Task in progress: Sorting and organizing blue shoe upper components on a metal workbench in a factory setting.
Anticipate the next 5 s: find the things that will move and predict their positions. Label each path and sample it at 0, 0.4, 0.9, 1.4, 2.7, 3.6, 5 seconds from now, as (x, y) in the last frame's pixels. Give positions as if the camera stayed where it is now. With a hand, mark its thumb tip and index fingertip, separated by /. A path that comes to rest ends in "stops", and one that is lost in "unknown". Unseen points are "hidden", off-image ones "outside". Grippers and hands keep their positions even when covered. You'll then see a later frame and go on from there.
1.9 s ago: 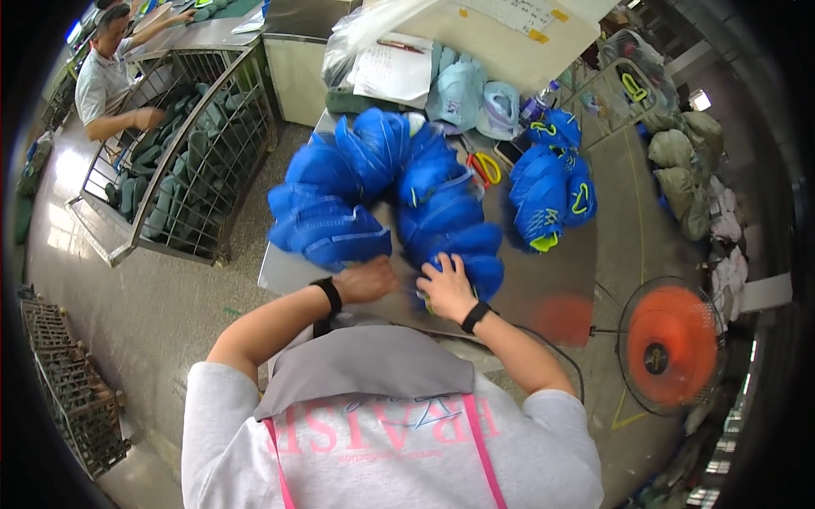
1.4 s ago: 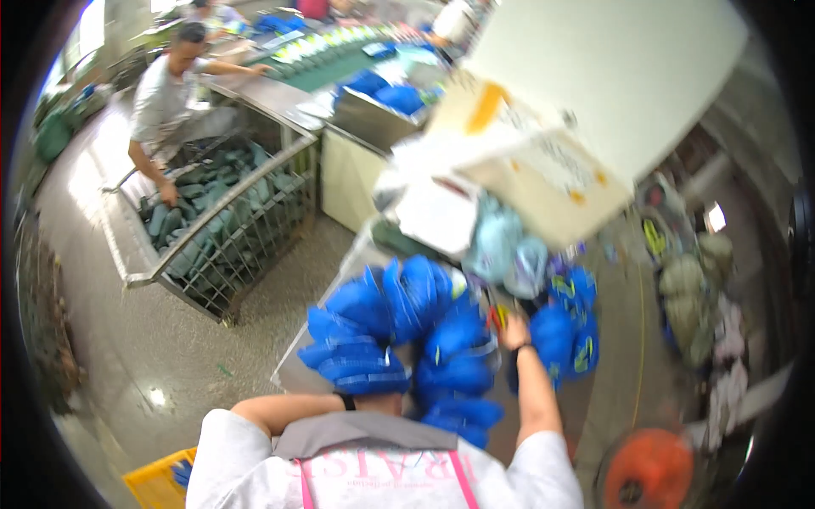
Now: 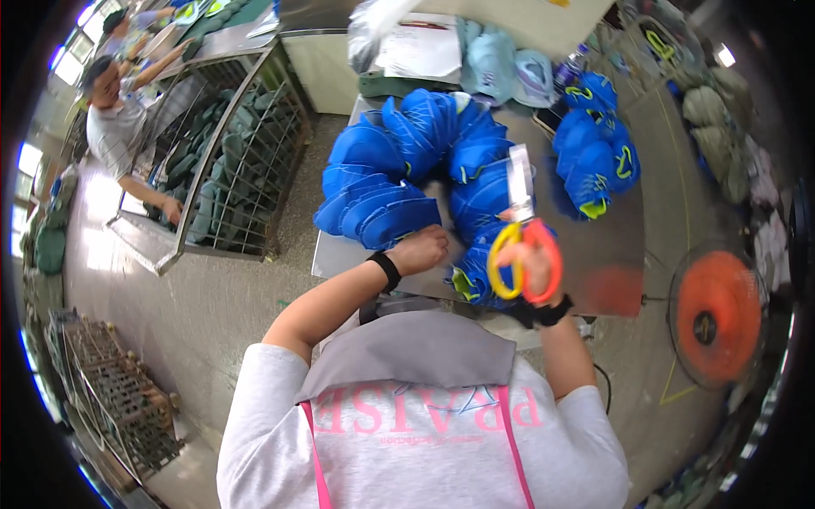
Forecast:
scissors with red and yellow handles: (522, 235) (496, 259) (466, 326) (450, 302) (534, 214) (555, 212) (555, 212)
single blue shoe upper: (481, 274) (481, 274) (481, 274) (481, 274) (481, 274) (469, 271) (405, 231)
left hand: (440, 258)/(437, 256) (439, 260)/(433, 260) (438, 255)/(440, 256) (437, 261)/(435, 256) (424, 274)/(425, 270) (431, 256)/(431, 251) (428, 281)/(440, 257)
right hand: (515, 246)/(513, 218) (493, 266)/(493, 242) (472, 326)/(455, 320) (460, 297)/(441, 300) (536, 191)/(535, 185) (447, 298)/(453, 291) (427, 270)/(420, 267)

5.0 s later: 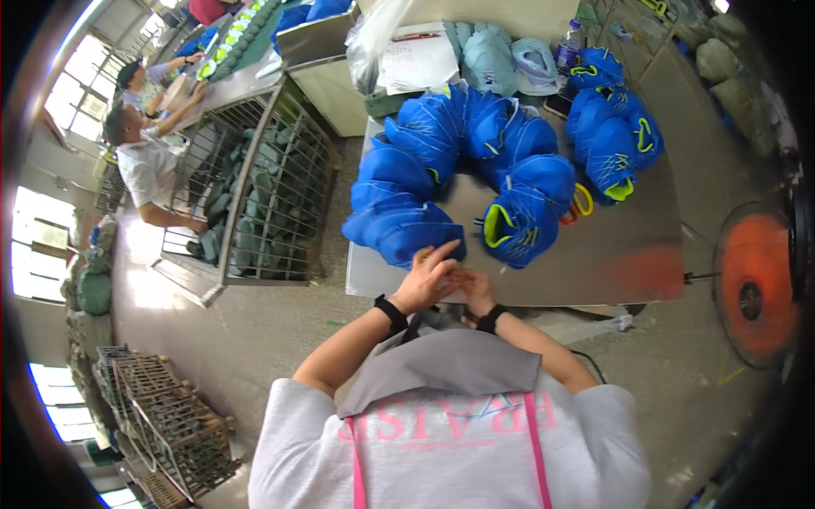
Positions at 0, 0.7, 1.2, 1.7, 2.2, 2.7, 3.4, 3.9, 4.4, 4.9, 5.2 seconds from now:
bunch of blue shoe uppers: (522, 165) (522, 165) (522, 165) (529, 166) (515, 160) (512, 157) (500, 163) (520, 179) (523, 175) (564, 113) (398, 95)
strung bundle of blue shoe uppers: (397, 185) (400, 178) (401, 182) (405, 187) (405, 185) (406, 200) stops
single blue shoe upper: (423, 242) (427, 221) (434, 250) hidden hidden hidden hidden hidden hidden hidden hidden
white string: hidden (479, 289) (480, 277) (482, 264) (483, 251) (420, 170) (331, 70) hidden hidden hidden hidden
left hand: (455, 287)/(461, 262) (440, 259)/(456, 255) (440, 290)/(461, 278) (446, 141)/(451, 111) (423, 138)/(432, 132) (439, 114)/(428, 121) (388, 91)/(357, 82) (517, 120)/(479, 105) (516, 129)/(494, 114) (526, 71)/(520, 51) (316, 99)/(336, 71)
right hand: (455, 277)/(449, 275) (498, 297)/(504, 322) (539, 348)/(539, 360) (464, 134)/(454, 105) (496, 126)/(505, 97) (501, 115)/(515, 92) (493, 124)/(493, 93) (554, 207)/(588, 184) (522, 225)/(573, 205) (555, 202)/(608, 172) (451, 212)/(462, 188)

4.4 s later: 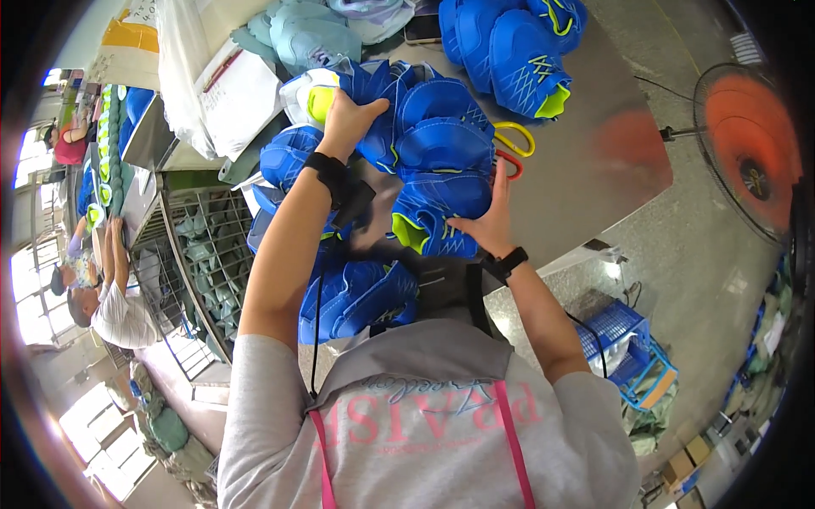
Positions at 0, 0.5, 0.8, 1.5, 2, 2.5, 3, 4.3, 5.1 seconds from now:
bunch of blue shoe uppers: (427, 140) (426, 73) (238, 195) (186, 307) (150, 204) (131, 114) (154, 75) (164, 75) (157, 88)
left hand: (385, 102)/(353, 94) (307, 93)/(293, 47) (166, 309)/(155, 252) (174, 344)/(169, 327) (123, 253)/(128, 226) (95, 159)/(101, 143) (119, 94)/(123, 86) (131, 92)/(129, 79) (136, 124)/(136, 109)
right hand: (451, 216)/(502, 158) (464, 227)/(526, 168) (344, 338)/(327, 352) (214, 373)/(182, 385) (158, 245)/(127, 258) (123, 147)/(100, 134) (127, 101)/(123, 73) (159, 94)/(154, 80) (145, 162)/(141, 148)

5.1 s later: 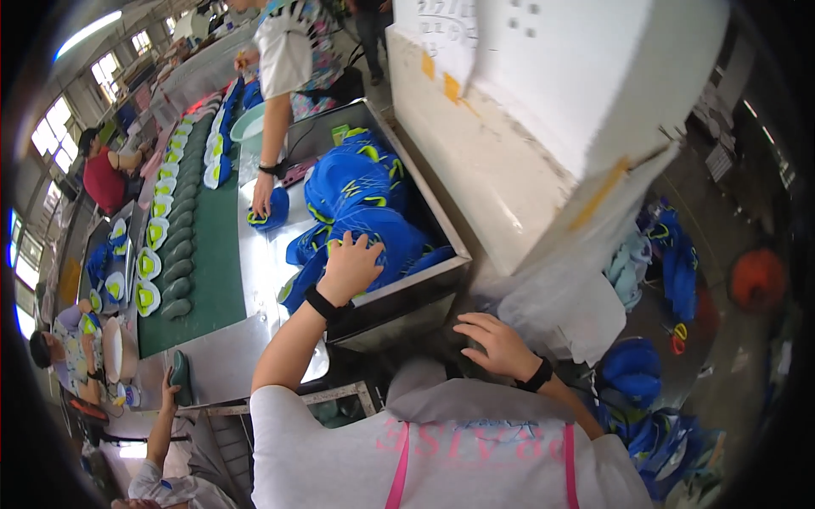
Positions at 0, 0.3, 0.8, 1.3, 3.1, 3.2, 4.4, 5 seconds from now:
bunch of blue shoe uppers: (363, 223) (340, 210) stops
strung bundle of blue shoe uppers: (643, 414) (643, 414) (643, 414) (612, 412) hidden hidden hidden hidden
left hand: (384, 272)/(386, 248) (561, 369)/(577, 349) (610, 363)/(620, 345) (609, 328)/(605, 319) unknown
right hand: (467, 351)/(461, 328) (569, 410)/(573, 393) (665, 457)/(670, 451) (655, 426)/(660, 413) outside unknown

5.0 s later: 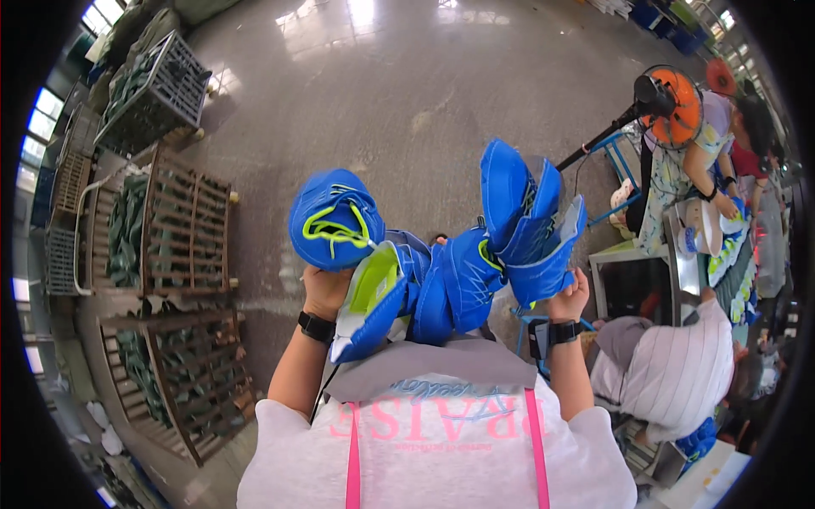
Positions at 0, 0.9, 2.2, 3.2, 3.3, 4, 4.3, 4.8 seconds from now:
strung bundle of blue shoe uppers: (439, 274) (480, 62) (618, 37) (719, 138) (710, 145) (715, 153) stops
white string: (484, 214) (408, 36) hidden hidden hidden (720, 94) (690, 99) hidden
left hand: (321, 248)/(338, 230) (441, 51)/(437, 58) (598, 22)/(596, 25) (725, 116)/(725, 120) (721, 130)/(720, 132) (712, 78)/(712, 80) (725, 82)/(729, 85) (724, 41)/(725, 42)
right hand: (580, 267)/(577, 289) (549, 64)/(550, 71) (636, 32)/(633, 35) (708, 110)/(705, 110) (695, 111)/(691, 113) (708, 88)/(714, 93) (682, 81)/(680, 83) (671, 67)/(670, 72)

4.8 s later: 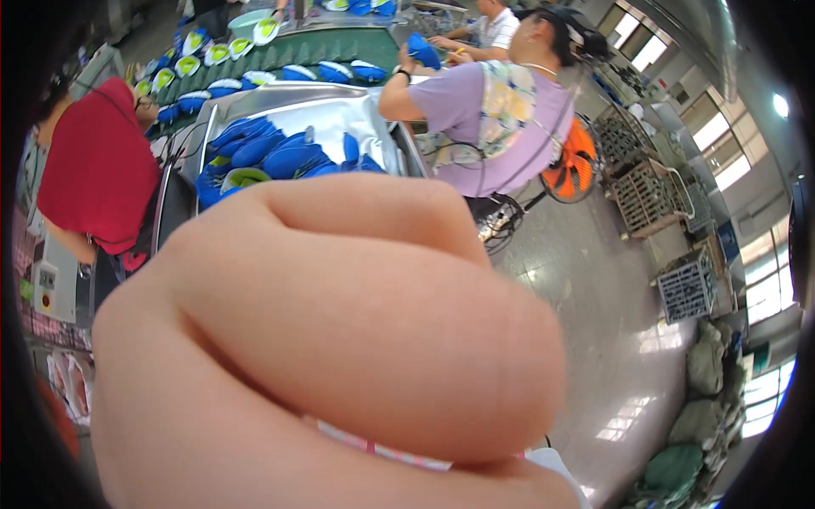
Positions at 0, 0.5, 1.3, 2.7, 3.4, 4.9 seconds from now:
white string: hidden hidden (555, 369) (658, 287) (686, 322) (705, 370)
left hand: outside (698, 500)/(711, 480) (709, 290)/(710, 295) (659, 284)/(657, 288) (684, 316)/(685, 316) (705, 369)/(703, 369)
right hand: (388, 371)/(387, 360) (494, 410)/(490, 404) (563, 407)/(560, 407) (661, 292)/(657, 295) (684, 330)/(681, 330) (706, 371)/(705, 371)

